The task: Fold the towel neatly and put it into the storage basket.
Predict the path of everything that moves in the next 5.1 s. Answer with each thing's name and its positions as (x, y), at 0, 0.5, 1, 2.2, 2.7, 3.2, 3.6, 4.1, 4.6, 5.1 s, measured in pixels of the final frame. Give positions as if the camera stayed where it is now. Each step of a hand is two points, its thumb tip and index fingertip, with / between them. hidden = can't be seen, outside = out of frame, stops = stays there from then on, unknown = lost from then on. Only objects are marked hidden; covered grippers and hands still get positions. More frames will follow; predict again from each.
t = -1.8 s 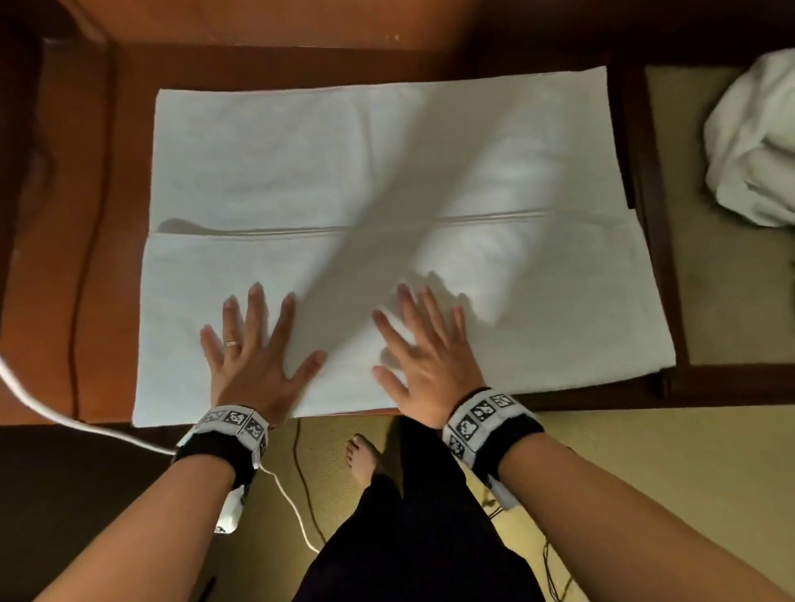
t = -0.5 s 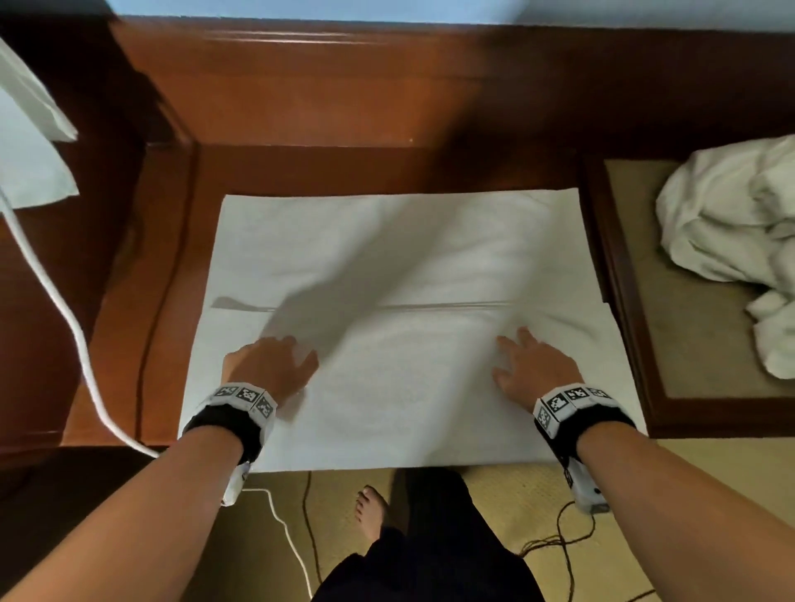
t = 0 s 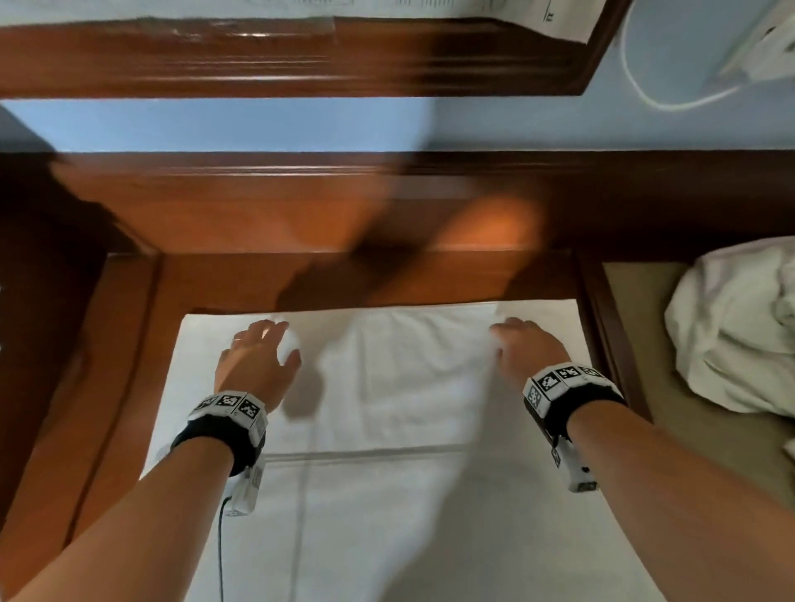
white hotel towel with gold lettering: (391, 453) (384, 442) (385, 496) (373, 439) (379, 446) (379, 460) (372, 452) (346, 445) (338, 447) (348, 444)
left hand: (294, 351)/(283, 323) (297, 351)/(299, 331) (265, 391)/(253, 402) (262, 549)/(286, 483) (266, 540)/(258, 478) (271, 540)/(256, 478) (253, 490)/(201, 449) (330, 502)/(301, 440) (337, 516)/(303, 441) (366, 500)/(336, 420)
right hand: (505, 349)/(496, 336) (513, 335)/(500, 325) (540, 374)/(540, 375) (591, 528)/(558, 459) (505, 525)/(476, 470) (423, 528)/(432, 490) (370, 498)/(384, 436) (495, 465)/(529, 416) (502, 433)/(530, 391) (559, 443)/(584, 431)

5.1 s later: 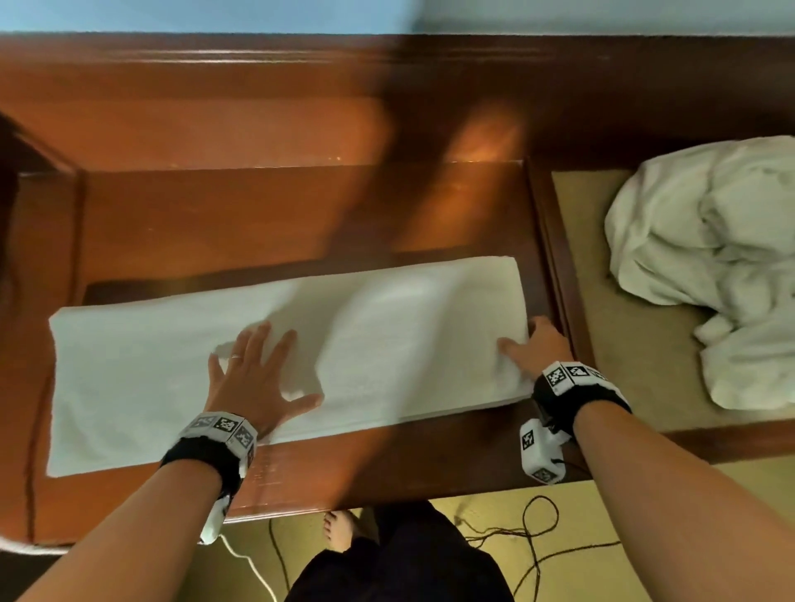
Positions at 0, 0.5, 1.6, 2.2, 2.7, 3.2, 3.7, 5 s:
white hotel towel with gold lettering: (304, 354) (351, 325) (413, 321) (402, 349) (399, 354) (402, 350) (493, 423) outside
left hand: (320, 396)/(289, 331) (306, 359)/(284, 315) (333, 403)/(353, 364) (312, 435)/(326, 403) (347, 358)/(321, 343) (361, 375)/(350, 355) (447, 392)/(429, 351) outside
right hand: (500, 339)/(524, 329) (542, 267)/(549, 258) (443, 395)/(443, 376) (436, 469)/(439, 442) (457, 400)/(466, 404) (429, 388)/(446, 384) (541, 418)/(560, 419) outside

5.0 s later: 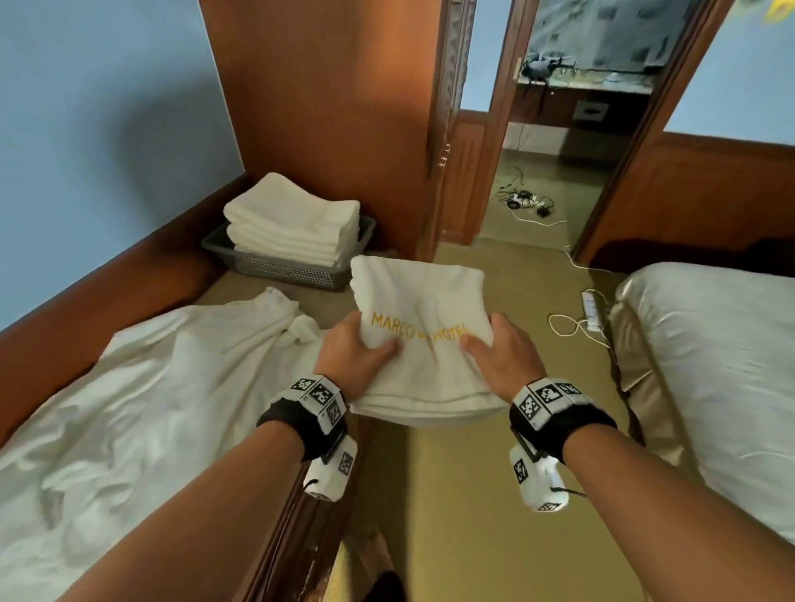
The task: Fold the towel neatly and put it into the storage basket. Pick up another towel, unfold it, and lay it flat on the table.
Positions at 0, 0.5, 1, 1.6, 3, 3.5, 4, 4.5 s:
white hotel towel with gold lettering: (420, 335) (397, 226) (313, 186) (292, 206) stops
white hotel towel with gold lettering: (155, 410) (155, 410) (155, 410) (155, 410) (155, 410) (155, 410) (155, 410) (247, 371)
left hand: (400, 340)/(382, 328) (388, 219)/(374, 217) (328, 178)/(312, 180) (313, 198)/(299, 218) (324, 220)/(289, 215) (236, 275)/(227, 287) (207, 350)/(184, 317) (229, 343)/(223, 354)
right hand: (466, 335)/(481, 336) (429, 212)/(439, 211) (342, 161)/(345, 158) (323, 183)/(327, 186) (326, 218)/(312, 204) (264, 233)/(276, 235) (256, 327)/(247, 323) (280, 316)/(274, 317)

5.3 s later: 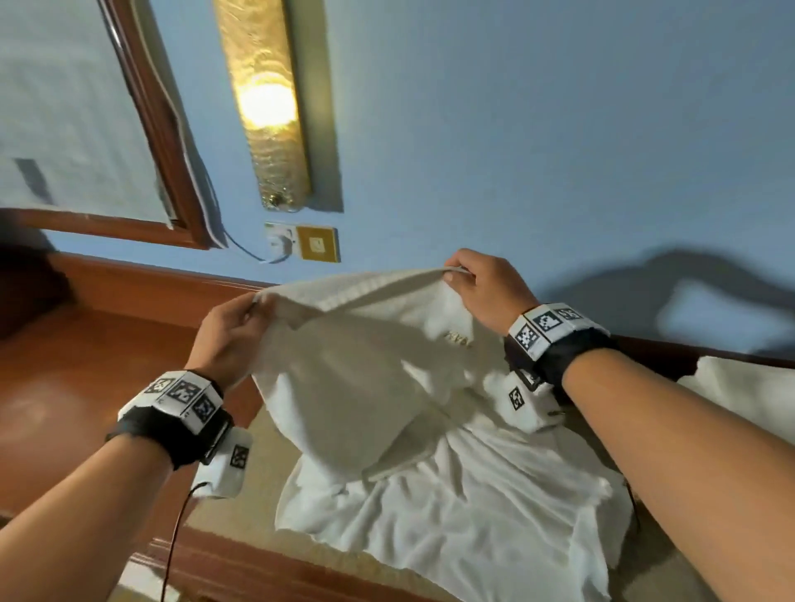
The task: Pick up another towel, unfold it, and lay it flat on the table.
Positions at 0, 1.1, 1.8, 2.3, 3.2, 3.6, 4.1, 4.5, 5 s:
white hotel towel with gold lettering: (404, 410) (122, 401) (114, 299) outside outside outside outside outside outside
left hand: (270, 295)/(287, 320) (65, 232)/(78, 247) (111, 223)/(142, 214) outside/(50, 226) outside outside outside outside outside
right hand: (448, 275)/(447, 277) (83, 291)/(114, 276) (155, 203)/(139, 219) (38, 199)/outside (192, 340)/(188, 344) outside (91, 395)/(86, 423) (107, 387)/(83, 361) (40, 410)/outside

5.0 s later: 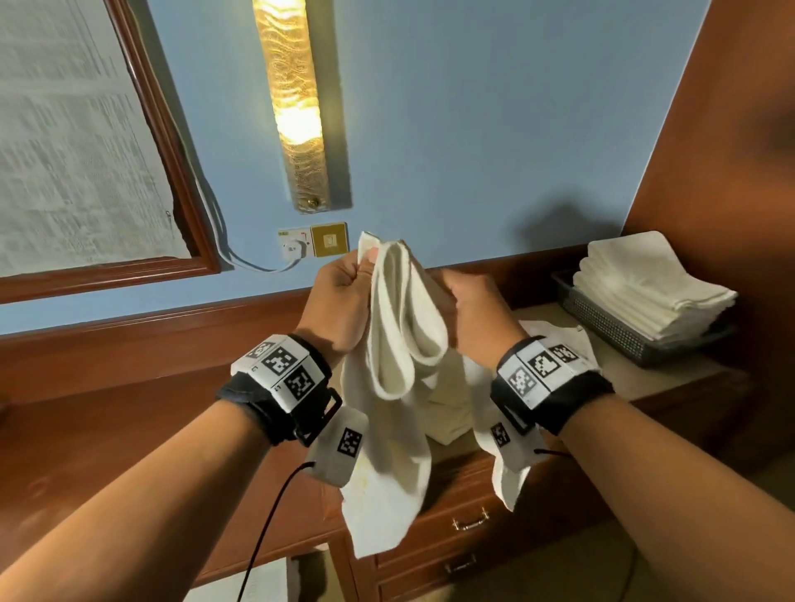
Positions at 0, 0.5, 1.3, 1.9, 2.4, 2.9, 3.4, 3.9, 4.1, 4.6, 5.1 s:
white hotel towel with gold lettering: (407, 391) (320, 410) outside outside (155, 549) (162, 577) (47, 322) (27, 262) (33, 287) (173, 376) (236, 422)
left hand: (374, 250)/(386, 285) (263, 278)/(288, 303) outside (24, 441)/(45, 481) (92, 349)/(126, 385) outside/(56, 286) outside unknown
right hand: (425, 306)/(427, 310) (435, 308)/(406, 296) (284, 504)/(298, 525) (81, 449)/(111, 469) (353, 449)/(355, 482) (264, 205)/(215, 207) unknown

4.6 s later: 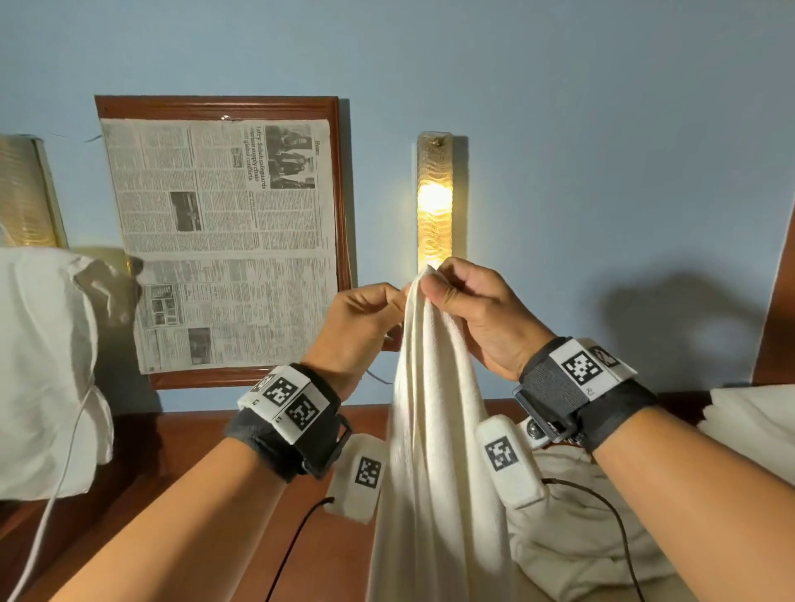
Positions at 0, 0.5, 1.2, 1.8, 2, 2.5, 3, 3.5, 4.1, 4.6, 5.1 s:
white hotel towel with gold lettering: (441, 447) (450, 491) (379, 559) (377, 574) (358, 594) (269, 590) (242, 594) outside (345, 570) (433, 494) (442, 492)
left hand: (416, 285)/(415, 316) (425, 316)/(423, 338) (312, 381)/(330, 390) (326, 406)/(329, 425) (349, 425)/(345, 444) (275, 417)/(260, 441) (186, 403)/(186, 414) (271, 449)/(267, 468) (336, 420)/(339, 426) (399, 407)/(396, 403) (398, 432)/(401, 438)
right hand: (414, 282)/(425, 300) (447, 311)/(441, 324) (483, 571)/(496, 578) (469, 526)/(463, 535) (383, 471)/(371, 472) (297, 456)/(304, 476) outside (386, 576)/(376, 568) (354, 390)/(346, 383) (418, 308)/(410, 304) (449, 303)/(450, 309)

